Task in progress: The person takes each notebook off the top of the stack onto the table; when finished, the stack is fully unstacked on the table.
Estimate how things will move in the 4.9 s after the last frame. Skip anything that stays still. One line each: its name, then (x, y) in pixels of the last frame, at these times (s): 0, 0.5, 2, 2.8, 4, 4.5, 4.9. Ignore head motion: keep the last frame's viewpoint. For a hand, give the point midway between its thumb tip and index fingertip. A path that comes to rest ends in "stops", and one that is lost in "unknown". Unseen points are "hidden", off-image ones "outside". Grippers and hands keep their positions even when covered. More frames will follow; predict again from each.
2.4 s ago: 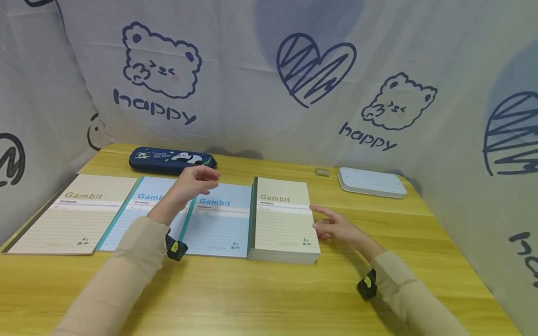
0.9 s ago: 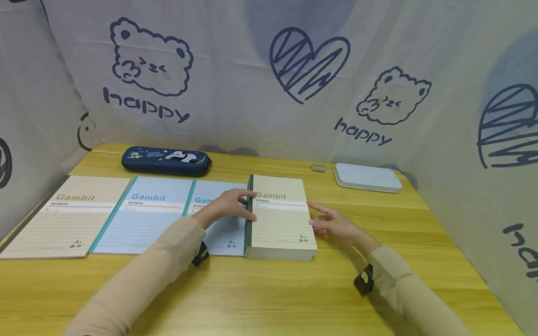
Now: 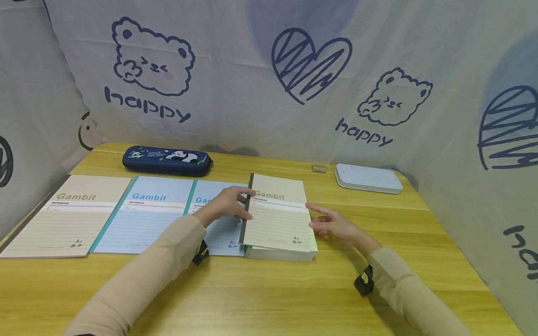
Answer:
beige Gambit notebook: (279, 213) (264, 214) (249, 230) (200, 238) (78, 281) (45, 302) (37, 303)
left hand: (253, 203) (245, 199) (237, 210) (194, 214) (91, 247) (66, 251) (68, 250)

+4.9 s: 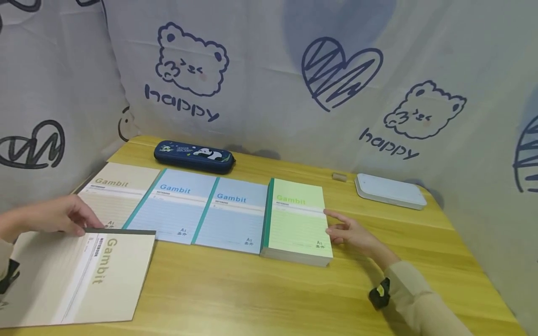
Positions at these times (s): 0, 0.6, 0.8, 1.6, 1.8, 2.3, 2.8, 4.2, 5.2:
beige Gambit notebook: (76, 275) (67, 280) (66, 282) (70, 279) stops
left hand: (104, 230) (97, 236) (96, 237) (101, 221) (108, 214) (147, 198) (186, 190) (267, 197) (278, 211)

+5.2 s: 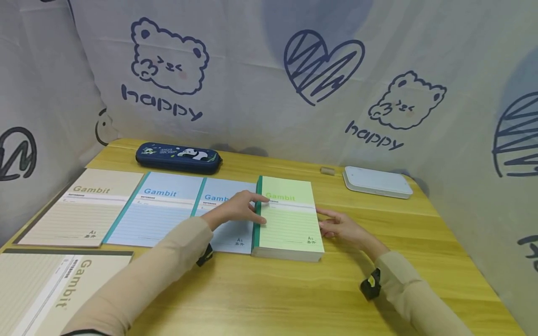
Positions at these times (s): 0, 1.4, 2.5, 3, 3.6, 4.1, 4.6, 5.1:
green Gambit notebook: (288, 214) (274, 212) (255, 214) (247, 220) (212, 245) (191, 276) (186, 298) (176, 308)
left hand: (267, 209) (254, 208) (243, 199) (234, 201) (205, 219) (194, 241) (192, 260) (187, 270)

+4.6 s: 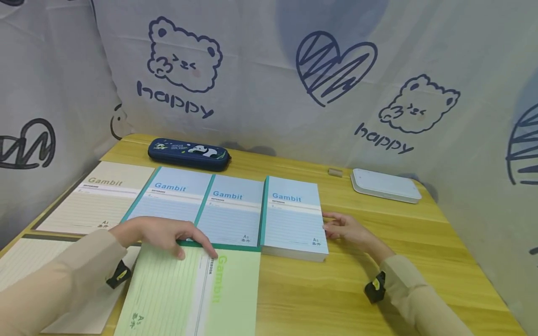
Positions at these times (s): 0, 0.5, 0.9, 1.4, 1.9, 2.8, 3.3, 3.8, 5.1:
green Gambit notebook: (193, 291) (183, 300) (181, 301) stops
blue Gambit notebook: (293, 215) (293, 215) (293, 215) (293, 215) (293, 215) (293, 215) (293, 215) (293, 215) (316, 212)
left hand: (201, 254) (195, 263) (190, 266) (188, 259) (214, 226) (248, 204) (260, 205) (264, 207) (265, 208)
right hand: (319, 217) (319, 218) (319, 218) (319, 219) (319, 218) (318, 218) (318, 218) (318, 219) (338, 207)

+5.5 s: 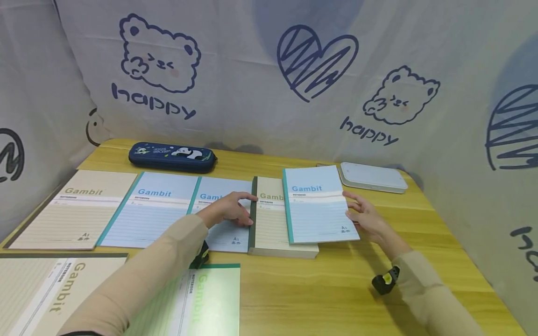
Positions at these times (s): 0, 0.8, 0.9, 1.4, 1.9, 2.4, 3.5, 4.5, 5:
blue Gambit notebook: (319, 204) (348, 207) (349, 208) (343, 217) (340, 220) stops
beige Gambit notebook: (272, 215) (272, 215) (272, 215) (272, 215) (272, 215) (272, 215) (272, 215) (272, 215) (286, 215)
right hand: (338, 201) (363, 202) (364, 204) (359, 209) (355, 217) (349, 215) (315, 209) (303, 209) (305, 209)

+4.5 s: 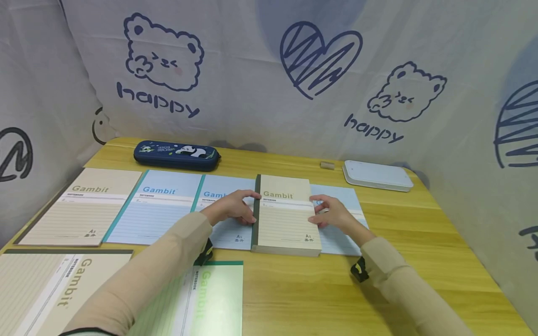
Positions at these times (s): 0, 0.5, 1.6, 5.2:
beige Gambit notebook: (286, 213) (287, 212) (300, 213) (398, 222)
right hand: (306, 207) (308, 207) (317, 207) (410, 217)

